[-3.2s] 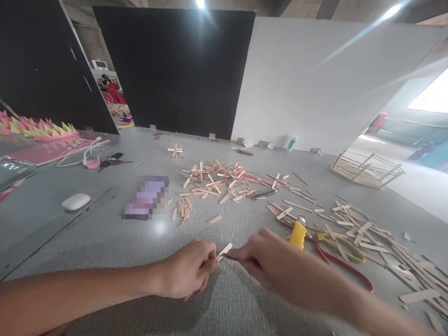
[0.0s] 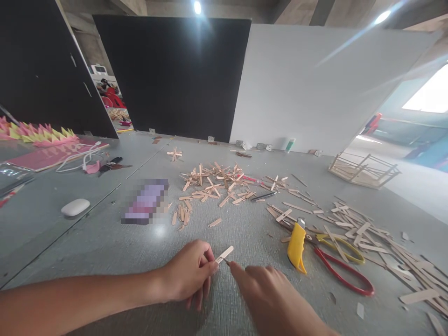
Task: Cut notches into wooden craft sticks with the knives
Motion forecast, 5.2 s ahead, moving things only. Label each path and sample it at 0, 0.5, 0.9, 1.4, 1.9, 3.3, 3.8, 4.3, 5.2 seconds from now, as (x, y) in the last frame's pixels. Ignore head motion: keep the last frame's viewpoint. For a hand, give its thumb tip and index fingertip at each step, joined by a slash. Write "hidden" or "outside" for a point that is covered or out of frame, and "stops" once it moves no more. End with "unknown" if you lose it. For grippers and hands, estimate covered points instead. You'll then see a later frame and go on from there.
notched wooden craft stick: (222, 257) (222, 257) (221, 258) (220, 257) (220, 262) (216, 233) (226, 246) (237, 259) (233, 264)
slim yellow craft knife: (227, 263) (227, 264) (227, 266) (227, 267) (226, 260) hidden hidden (251, 263) (246, 258)
left hand: (225, 263)/(215, 267) (227, 267)/(213, 267) (229, 268)/(214, 266) (225, 266)/(213, 266) (229, 268)/(213, 266) (211, 245)/(220, 258) unknown

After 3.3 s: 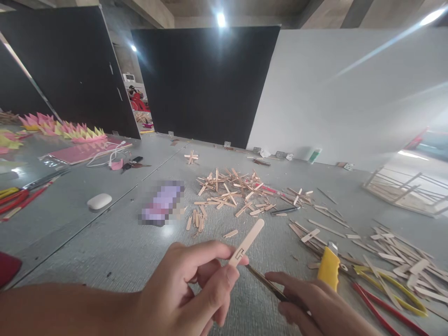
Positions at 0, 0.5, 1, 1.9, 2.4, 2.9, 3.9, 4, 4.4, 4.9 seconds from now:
notched wooden craft stick: (242, 251) (253, 268) (264, 285) (261, 293) (262, 291) (260, 287) (240, 294) (240, 294) (239, 296) (243, 302)
slim yellow craft knife: hidden hidden (274, 289) (269, 282) (268, 281) (269, 282) (267, 267) stops
large yellow utility knife: (328, 269) (328, 269) (328, 269) (328, 269) (328, 269) (328, 269) (317, 273) (306, 279) (360, 271) (329, 330)

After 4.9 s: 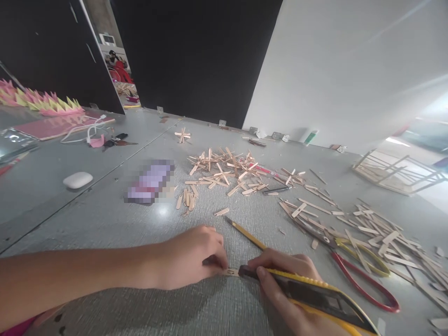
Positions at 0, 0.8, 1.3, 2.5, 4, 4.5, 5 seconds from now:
notched wooden craft stick: (230, 273) (233, 271) (230, 275) (228, 277) (226, 281) stops
large yellow utility knife: (311, 296) (304, 296) (302, 297) (300, 312) (302, 313) (306, 314) (309, 306)
left hand: (227, 273)/(227, 280) (237, 314)/(244, 253) (234, 316)/(245, 264) (227, 320)/(249, 270) (229, 317)/(245, 273) (230, 317)/(242, 277) (233, 321)/(246, 271)
right hand: (258, 268)/(248, 276) (246, 271)/(242, 269) (245, 274)/(246, 277) (238, 268)/(246, 288) (237, 263)/(250, 288) (238, 264)/(249, 293) (238, 263)/(249, 291)

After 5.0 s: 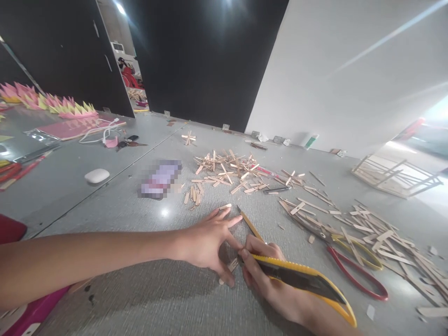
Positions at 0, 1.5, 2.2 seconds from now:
notched wooden craft stick: (232, 267) (234, 258) (238, 209)
large yellow utility knife: (301, 280) (325, 292) (296, 215)
left hand: (235, 298)/(248, 259) (232, 289)/(244, 240) (237, 214)/(234, 208)
right hand: (241, 249)/(250, 274) (261, 239)/(257, 241) (261, 242)/(253, 236)

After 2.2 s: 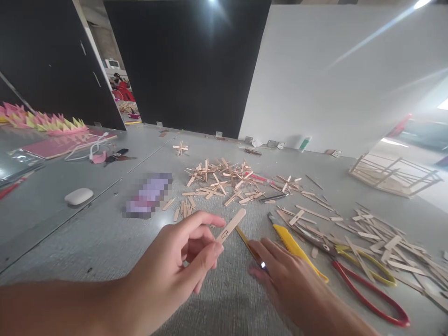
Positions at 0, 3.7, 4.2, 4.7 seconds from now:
notched wooden craft stick: (227, 231) (222, 260) stops
slim yellow craft knife: (252, 250) hidden (229, 270) (228, 271)
left hand: (224, 240)/(223, 229) (225, 270)/(227, 264) (229, 270)/(229, 262) (227, 266)/(226, 262)

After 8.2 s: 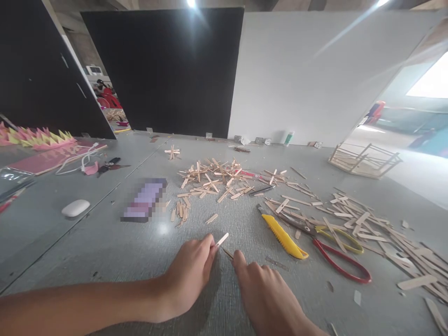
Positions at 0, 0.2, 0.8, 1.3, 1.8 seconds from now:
right hand: (256, 283)/(238, 273) (253, 284)/(239, 278) (251, 282)/(241, 284) (256, 274)/(250, 285) unknown

